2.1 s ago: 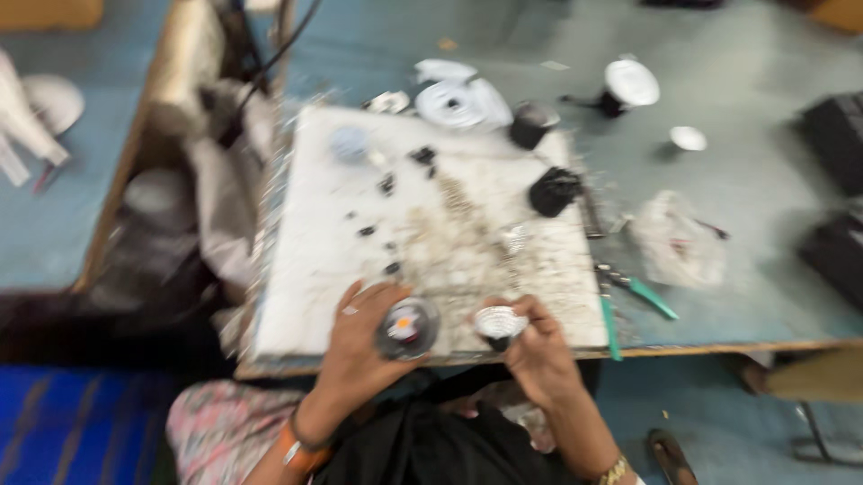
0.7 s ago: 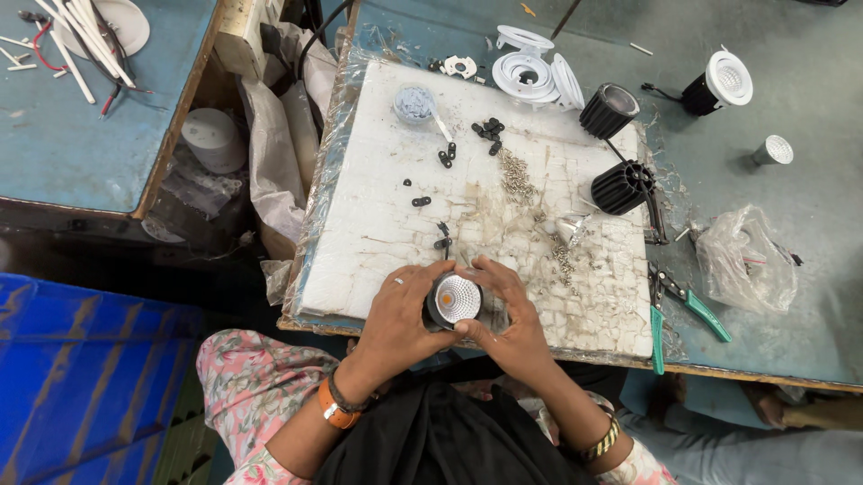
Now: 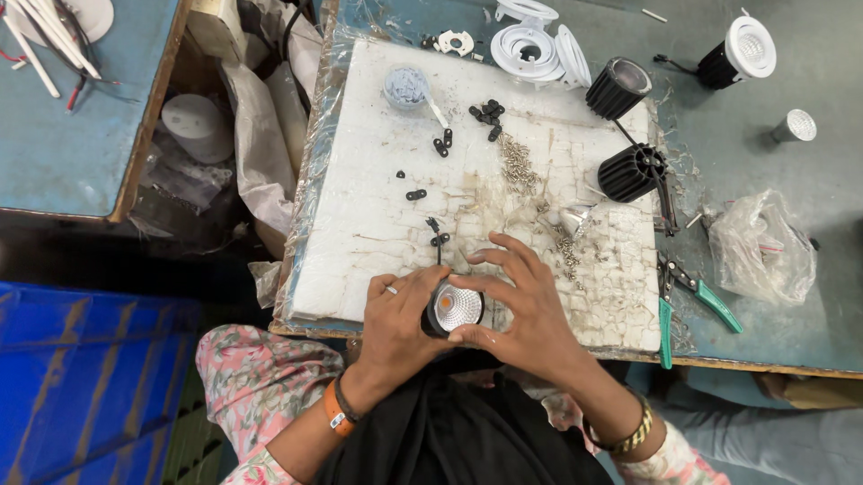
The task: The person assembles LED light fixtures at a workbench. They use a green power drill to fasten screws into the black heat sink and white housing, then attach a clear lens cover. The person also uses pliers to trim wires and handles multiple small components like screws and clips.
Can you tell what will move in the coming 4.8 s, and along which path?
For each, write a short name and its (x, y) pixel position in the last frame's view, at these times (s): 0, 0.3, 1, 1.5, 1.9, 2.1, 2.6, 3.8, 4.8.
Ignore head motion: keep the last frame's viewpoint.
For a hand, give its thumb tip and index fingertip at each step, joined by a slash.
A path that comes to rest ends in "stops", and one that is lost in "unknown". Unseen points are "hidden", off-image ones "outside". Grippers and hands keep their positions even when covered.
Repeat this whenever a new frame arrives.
black finned heat sink with LED and cable: (448, 311) (446, 309) (393, 293) (399, 296) (397, 277) (394, 273) (384, 281) (335, 278) (550, 254)
silver faceted reflector cup: (457, 307) (456, 303) (393, 295) (392, 299) (395, 283) (394, 280) (386, 287) (325, 288) hidden
white round trim ring: (527, 11) (525, 8) (520, 2) outside (584, 191) (550, 245) (509, 286) (463, 284) (476, 288)
left hand: (470, 336)/(442, 267) (475, 323)/(437, 265) (411, 307)/(369, 258) (415, 310)/(371, 264) (418, 302)/(386, 252) (414, 301)/(383, 247) (406, 306)/(370, 252) (372, 301)/(309, 251) (463, 353)/(474, 261)
right hand: (454, 338)/(456, 282) (448, 329)/(463, 275) outside outside (595, 199)/(585, 178) (571, 274)/(566, 225) (527, 327)/(528, 283) (458, 323)/(476, 243) (554, 301)/(584, 233)

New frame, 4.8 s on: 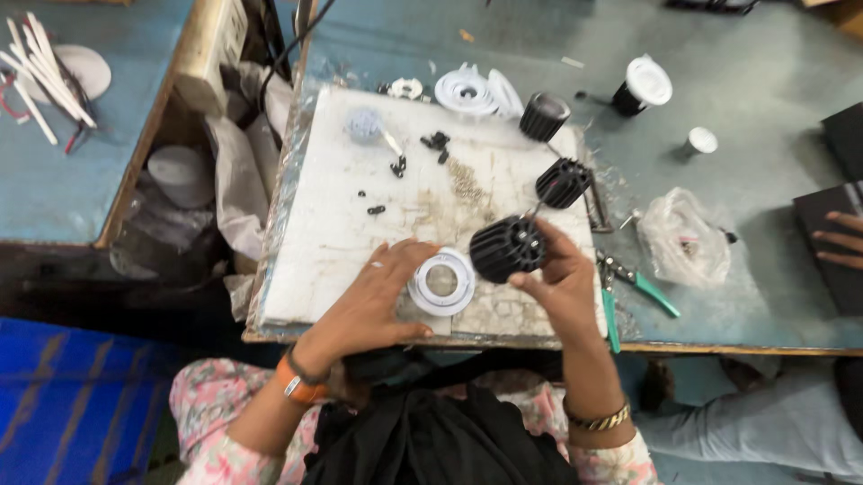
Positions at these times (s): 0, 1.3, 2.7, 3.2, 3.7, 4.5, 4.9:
black finned heat sink with LED and cable: (507, 249) (440, 280) (442, 273) stops
white round trim ring: (441, 280) (435, 297) (436, 280) stops
green electric screwdriver: outside outside hidden (819, 25) (710, 261) (519, 255) (503, 268)
left hand: (429, 334)/(433, 247) (436, 314)/(437, 233) (428, 176)/(435, 172) (420, 148)/(414, 150) (408, 315)/(408, 310) (416, 325)/(414, 316) (415, 330)/(413, 322)
right hand: (507, 282)/(530, 222) (455, 306)/(452, 249) unknown

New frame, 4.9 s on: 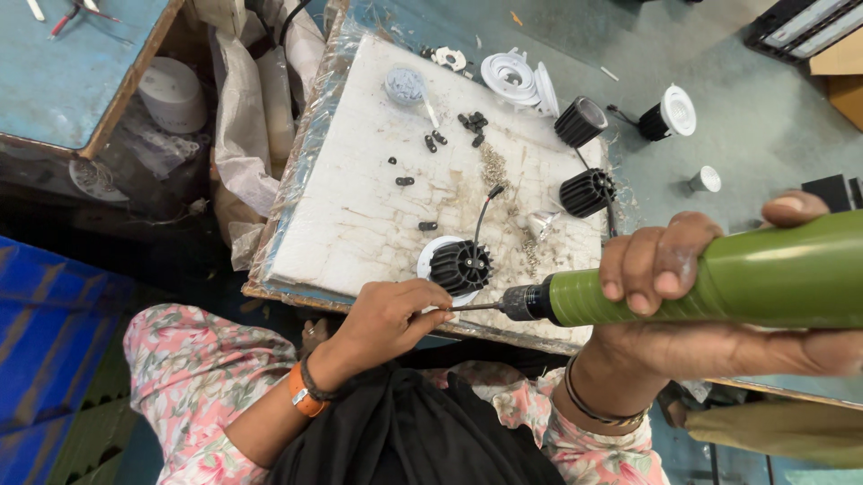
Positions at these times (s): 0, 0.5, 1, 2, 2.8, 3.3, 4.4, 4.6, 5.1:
green electric screwdriver: (708, 279) (791, 268) (772, 262) (768, 65) (738, 41) (725, 53) (761, 267) (728, 255) (693, 243)
left hand: (446, 314)/(445, 306) (453, 323)/(446, 314) (450, 326)/(443, 310) (548, 186)/(532, 153) (563, 149)/(552, 111) (565, 159)/(548, 114) (482, 276)/(490, 266) stops
right hand: outside/(759, 229) outside/(765, 234) outside/(759, 229) outside/(788, 5) (830, 51)/outside (829, 58)/outside outside/(742, 223) (803, 329)/(687, 217) (733, 312)/(642, 203)

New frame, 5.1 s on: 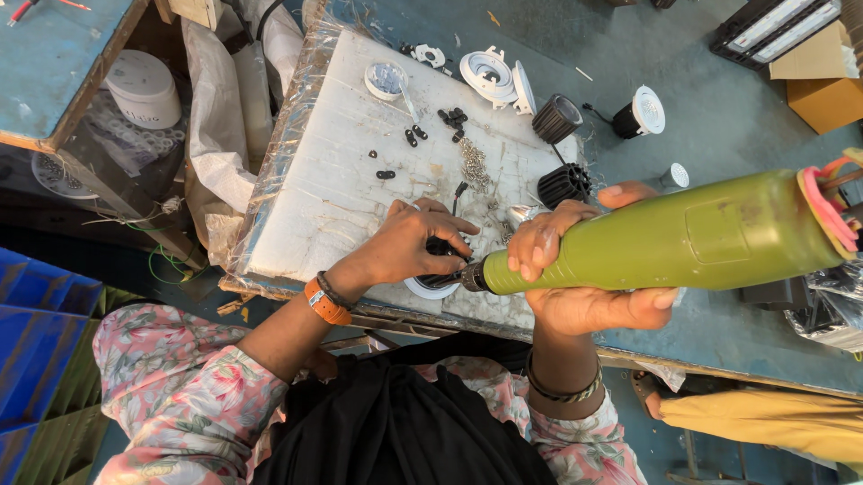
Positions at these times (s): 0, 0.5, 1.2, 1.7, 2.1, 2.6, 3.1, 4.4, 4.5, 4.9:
white round trim ring: (431, 282) (434, 280) (440, 291) (420, 274) (420, 263) (420, 263) (420, 263) (420, 263) (420, 263) (431, 273)
green electric screwdriver: (654, 242) (640, 250) (739, 193) (723, 144) (669, 109) (748, 119) (773, 126) (708, 279) (712, 276) (742, 303)
left hand: (456, 273)/(463, 259) (454, 272)/(464, 259) (447, 289)/(466, 291) (485, 251)/(447, 237) (477, 208)/(439, 205) (476, 213)/(481, 196) (451, 197)/(454, 191) (438, 324)/(414, 311) (442, 337)/(425, 297) (447, 309)/(467, 262)
right hand: (687, 308)/(607, 205) (660, 313)/(586, 214) (773, 223)/(721, 152) (751, 167)/(708, 103) (694, 113)/(668, 62) (778, 160)/(722, 70) (817, 167)/(744, 80) outside/(794, 218) outside/(795, 226) outside/(826, 276)

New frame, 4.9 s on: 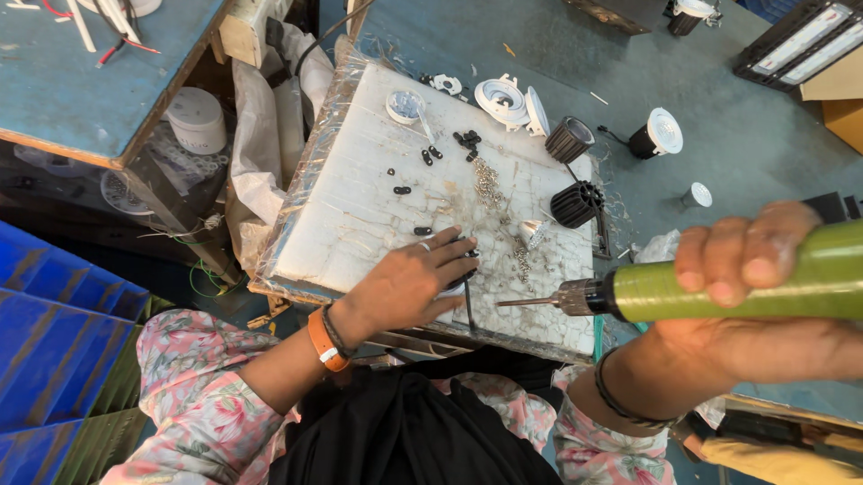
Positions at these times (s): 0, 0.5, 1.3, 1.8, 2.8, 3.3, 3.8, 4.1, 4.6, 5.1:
black finned heat sink with LED and cable: (453, 260) (456, 262) (459, 263) (458, 265) (460, 258) (461, 257) (451, 251) (443, 218) (439, 216) (441, 237)
white round trim ring: (446, 279) (449, 287) (446, 292) (445, 296) (450, 292) (453, 291) (439, 271) (438, 247) (435, 245) (435, 255)
green electric screwdriver: (742, 280) (726, 264) (701, 278) (663, 295) (645, 273) (630, 246) (724, 245) (776, 255) (760, 248) (758, 259)
left hand: (457, 305)/(475, 259) (443, 289)/(476, 262) (448, 273)/(477, 263) (448, 271)/(478, 263) (453, 272)/(478, 259) (456, 267)/(482, 255) (439, 273)/(475, 251) (437, 241)/(470, 225) (438, 238)/(465, 220) (467, 241)/(457, 213)
right hand: outside/(816, 242) (846, 324)/(734, 233) (821, 350)/(720, 246) (727, 382)/(642, 266) (690, 355)/(606, 232) (688, 321)/(609, 214) outside/(751, 220) outside/(779, 235) (845, 299)/(742, 218) outside/(764, 224)

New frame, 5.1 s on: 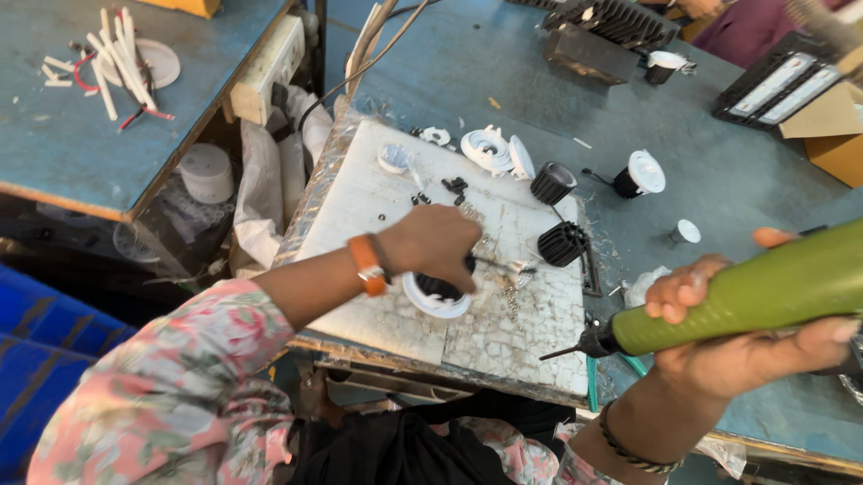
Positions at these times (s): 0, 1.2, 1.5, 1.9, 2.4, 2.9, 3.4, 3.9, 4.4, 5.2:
black finned heat sink with LED and cable: (441, 279) (451, 287) (451, 287) (451, 286) (451, 283) (466, 276) (439, 290) (545, 277) (670, 262) (708, 187)
silver faceted reflector cup: hidden hidden hidden hidden hidden hidden (470, 309) (442, 289) hidden hidden
white round trim ring: (437, 296) (444, 300) (444, 301) (440, 283) (437, 297) (485, 291) (470, 309) (441, 290) (712, 281) (721, 164)
green electric screwdriver: (742, 296) (629, 234) (630, 248) (641, 297) (717, 229) (685, 140) (697, 94) (607, 28) stops
left hand: (464, 283)/(454, 256) (497, 270)/(487, 262) (494, 269)/(487, 261) (485, 260)/(485, 254) (482, 258)/(469, 238) (462, 308)/(471, 250) (435, 267)/(455, 262) (423, 261)/(456, 268) (553, 339)/(564, 270) (467, 352)/(480, 325)
right hand: (861, 348)/(746, 261) (620, 274)/(568, 200) (602, 281)/(566, 199) (600, 327)/(586, 219) (769, 246)/(709, 172) (685, 154)/(693, 132) (738, 87)/(732, 67) (630, 205)/(752, 155) (692, 295)/(751, 255) (709, 154)/(735, 146)

